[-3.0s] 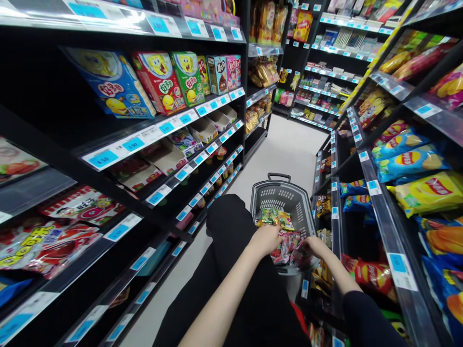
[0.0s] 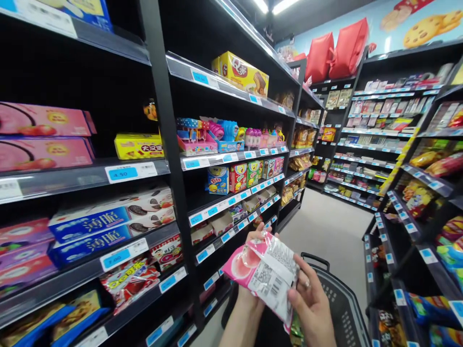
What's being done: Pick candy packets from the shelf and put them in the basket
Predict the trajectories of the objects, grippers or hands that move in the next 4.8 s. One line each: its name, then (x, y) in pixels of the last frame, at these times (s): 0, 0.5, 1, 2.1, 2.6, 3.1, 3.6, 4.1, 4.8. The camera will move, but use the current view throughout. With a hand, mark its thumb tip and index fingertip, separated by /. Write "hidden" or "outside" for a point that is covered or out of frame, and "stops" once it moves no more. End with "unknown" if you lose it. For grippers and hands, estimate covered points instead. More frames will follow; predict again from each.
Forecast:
pink peach gummy candy packet: (263, 273) (275, 296) (295, 294) (304, 297) (298, 294) (309, 293) (305, 299) (307, 306) (303, 293)
left hand: (262, 245)/(267, 234) (260, 260)/(264, 243) (282, 296)/(285, 282) (284, 280)/(280, 280) (282, 278)/(295, 286) (305, 302)/(277, 238) (293, 284)/(290, 267) (291, 275)/(298, 275) (285, 278)/(293, 280)
right hand: (292, 289)/(295, 258) (313, 300)/(314, 297) (329, 303)/(330, 303) (339, 291)/(347, 297) (337, 309)/(328, 295) (318, 289)/(341, 269) (325, 291)/(338, 266) (339, 295)/(347, 268) (338, 289)/(351, 269)

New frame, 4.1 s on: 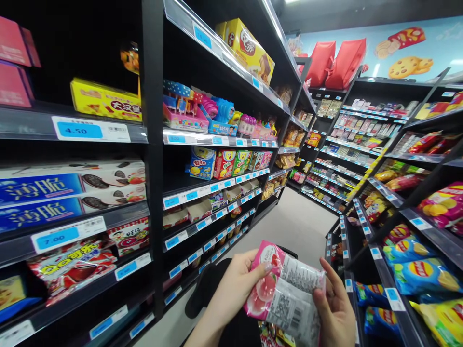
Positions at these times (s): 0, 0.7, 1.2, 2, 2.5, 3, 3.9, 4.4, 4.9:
pink peach gummy candy packet: (287, 294) (283, 283) (282, 274) (290, 258) (298, 295) (282, 288) (285, 305) (306, 312) (327, 319)
left hand: (276, 265)/(281, 266) (272, 268)/(278, 270) (260, 248)/(262, 245) (284, 269)/(285, 244) (278, 283)/(280, 287) (257, 242)/(256, 263) (259, 242)/(260, 264) unknown
right hand: (317, 284)/(322, 260) (316, 279)/(325, 262) (313, 277)/(329, 262) (308, 278)/(316, 266) (326, 278)/(329, 281) (298, 281)/(294, 280) (314, 298)/(302, 294) unknown

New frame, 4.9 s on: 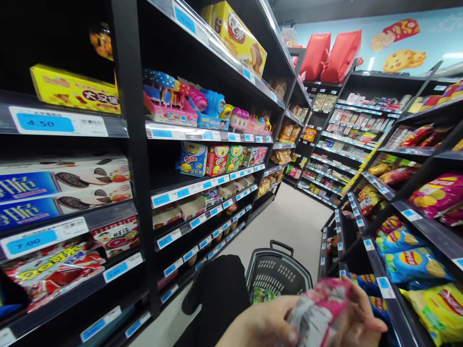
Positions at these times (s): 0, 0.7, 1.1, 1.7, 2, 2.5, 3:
pink peach gummy candy packet: (318, 313) (295, 270) (294, 269) (286, 263) (286, 265) (285, 275) (283, 271)
left hand: outside/(323, 328) (292, 310)/(285, 257) (294, 293)/(294, 255) (284, 267)/(281, 242) (279, 269)/(265, 231) (280, 282)/(283, 274) (279, 257)/(284, 272)
right hand: (376, 317)/(338, 283) (304, 276)/(301, 265) (310, 265)/(304, 260) (307, 276)/(288, 253) (288, 265)/(288, 250) (288, 266)/(285, 262) (297, 260)/(289, 258)

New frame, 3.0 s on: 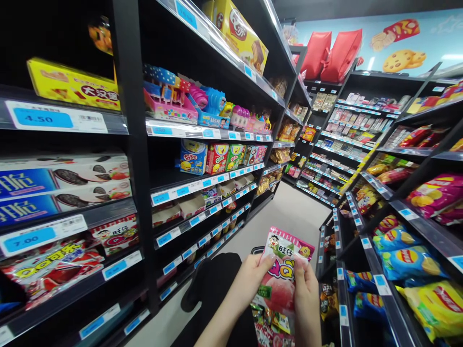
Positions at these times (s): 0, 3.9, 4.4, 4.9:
blue blueberry gummy candy packet: hidden (224, 195) (274, 233) (268, 264)
left hand: (280, 256)/(285, 271) (222, 197)/(221, 195) (258, 218)/(247, 226) (243, 240)/(253, 222)

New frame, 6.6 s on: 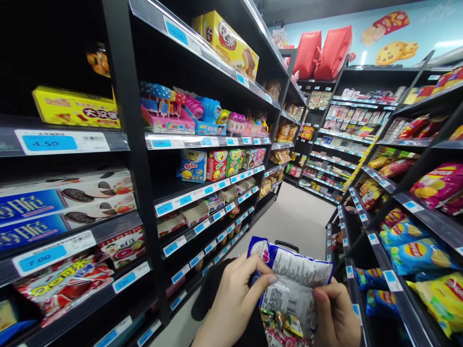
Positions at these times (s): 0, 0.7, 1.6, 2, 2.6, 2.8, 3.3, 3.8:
blue blueberry gummy candy packet: (289, 286) (284, 291) (294, 286) (289, 282) (286, 281) (286, 281) (300, 252) (273, 254)
left hand: (271, 272)/(269, 285) (270, 268)/(273, 271) (266, 260)/(251, 289) (262, 252)/(257, 277) (257, 250)/(258, 271) (257, 250)/(258, 269) (282, 280)/(283, 238) (272, 250)/(265, 236)
right hand: (321, 289)/(315, 303) (324, 291)/(322, 292) (322, 287)/(319, 288) (322, 283)/(316, 298) (318, 282)/(309, 287) (318, 282)/(309, 289) (322, 269)/(316, 258) (313, 273)/(298, 277)

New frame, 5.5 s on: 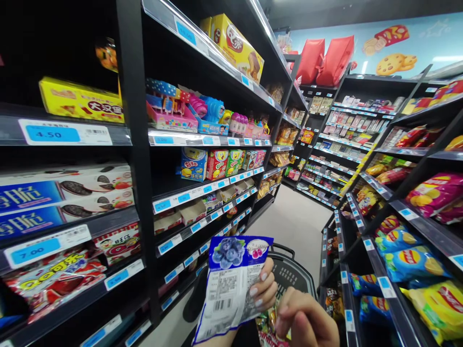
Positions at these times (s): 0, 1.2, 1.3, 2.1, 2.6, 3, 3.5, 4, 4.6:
blue blueberry gummy candy packet: (233, 286) (236, 283) (234, 284) (268, 258) (270, 255) (266, 252) (267, 254) (270, 254) (279, 260)
left hand: (244, 268)/(259, 280) (262, 270)/(259, 277) (261, 271)/(259, 277) (261, 241)/(267, 243) (264, 250)/(261, 235) (259, 248)/(256, 231) (261, 251)/(258, 233) (265, 251)/(258, 231) (293, 284)/(291, 264)

